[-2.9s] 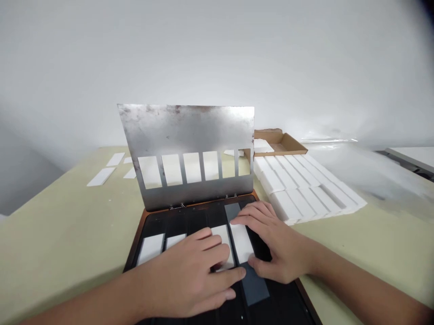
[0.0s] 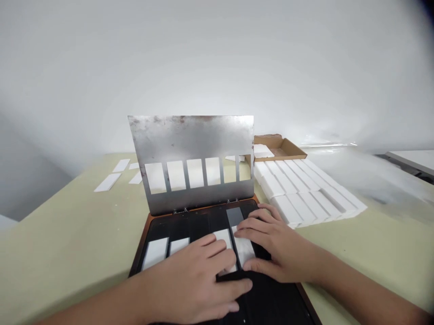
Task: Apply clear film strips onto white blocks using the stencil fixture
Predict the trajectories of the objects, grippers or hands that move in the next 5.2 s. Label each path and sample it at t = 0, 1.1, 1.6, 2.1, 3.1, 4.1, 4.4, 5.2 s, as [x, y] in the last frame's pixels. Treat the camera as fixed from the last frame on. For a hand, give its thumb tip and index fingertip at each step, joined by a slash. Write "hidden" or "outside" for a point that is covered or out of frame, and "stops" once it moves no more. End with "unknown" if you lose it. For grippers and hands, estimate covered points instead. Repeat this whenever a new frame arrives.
left hand: [236, 304]/[251, 284] [242, 303]/[255, 277] [242, 294]/[249, 264] [242, 301]/[259, 276] [242, 289]/[250, 257] [243, 295]/[250, 264] [242, 296]/[250, 263] [235, 286]/[248, 259]
right hand: [245, 271]/[235, 240] [251, 244]/[234, 236] [250, 270]/[234, 237] [244, 246]/[234, 234] [246, 257]/[232, 235] [243, 236]/[237, 224] [246, 237]/[238, 225] [246, 240]/[239, 243]

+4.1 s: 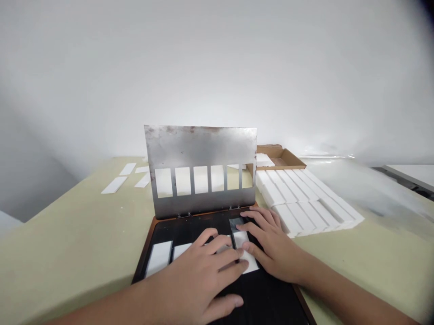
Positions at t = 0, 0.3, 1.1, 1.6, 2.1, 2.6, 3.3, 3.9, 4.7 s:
clear film strip: [243, 244] [244, 247] [245, 252] stops
left hand: [245, 301]/[252, 269] [244, 302]/[251, 269] [237, 292]/[250, 265] [236, 292]/[250, 266] [238, 294]/[251, 268] [239, 296]/[250, 268] [238, 295]/[250, 269] [234, 293]/[249, 268] [235, 278]/[246, 258]
right hand: [245, 242]/[239, 230] [248, 243]/[240, 231] [248, 246]/[241, 249] [248, 247]/[242, 251] [251, 246]/[245, 250] [257, 237]/[244, 234] [256, 241]/[248, 249] [255, 248]/[251, 259] [251, 248]/[249, 260]

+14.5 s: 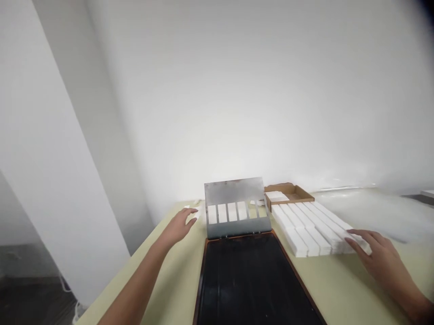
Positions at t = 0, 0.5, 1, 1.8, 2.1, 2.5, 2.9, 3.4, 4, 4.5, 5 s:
large translucent film sheet: hidden hidden hidden [246, 191] [241, 211] [231, 215] [222, 214] [234, 233] [224, 229] [224, 231] [228, 231]
right hand: [349, 241]/[349, 234] [350, 238]/[347, 237] [357, 227]/[359, 229] [282, 185]/[268, 169] [257, 207]/[247, 200] [253, 201]/[257, 208] [265, 185]/[264, 190] [246, 218]/[233, 222] [242, 206]/[244, 213] [243, 209]/[245, 216] [242, 212]/[247, 217]

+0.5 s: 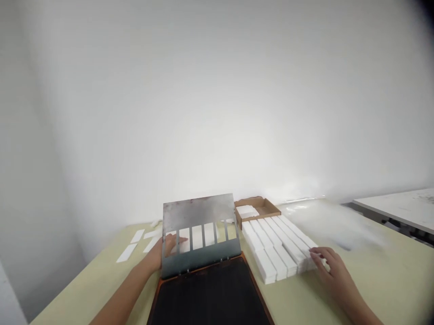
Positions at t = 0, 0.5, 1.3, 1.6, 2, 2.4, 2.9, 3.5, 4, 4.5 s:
large translucent film sheet: hidden hidden [209, 226] [198, 265] [184, 270] [174, 265] [186, 300] [171, 296] [170, 301] [176, 300]
right hand: [314, 257]/[311, 255] [320, 248]/[320, 248] [251, 218]/[238, 193] [220, 253]/[208, 242] [217, 241]/[222, 248] [234, 214]/[233, 219] [205, 273]/[183, 289] [201, 252]/[204, 260] [202, 258]/[206, 265] [201, 261]/[207, 266]

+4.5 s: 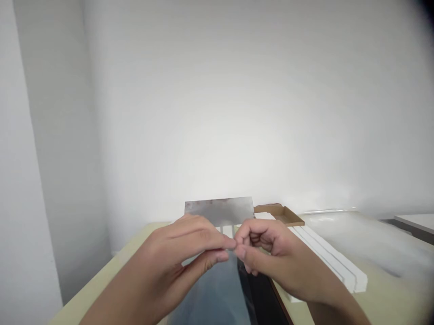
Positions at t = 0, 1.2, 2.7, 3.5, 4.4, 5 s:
large translucent film sheet: [210, 289] [224, 299] [224, 301] [227, 302] [233, 303] [232, 304]
left hand: [218, 252]/[236, 256] [218, 261]/[243, 273] [222, 260]/[243, 266] [220, 256]/[250, 253] [207, 250]/[228, 271] [199, 259]/[218, 280]
right hand: [233, 254]/[239, 261] [236, 257]/[243, 267] [242, 245]/[249, 260] [246, 243]/[250, 258] [254, 242]/[272, 282] [264, 255]/[281, 288]

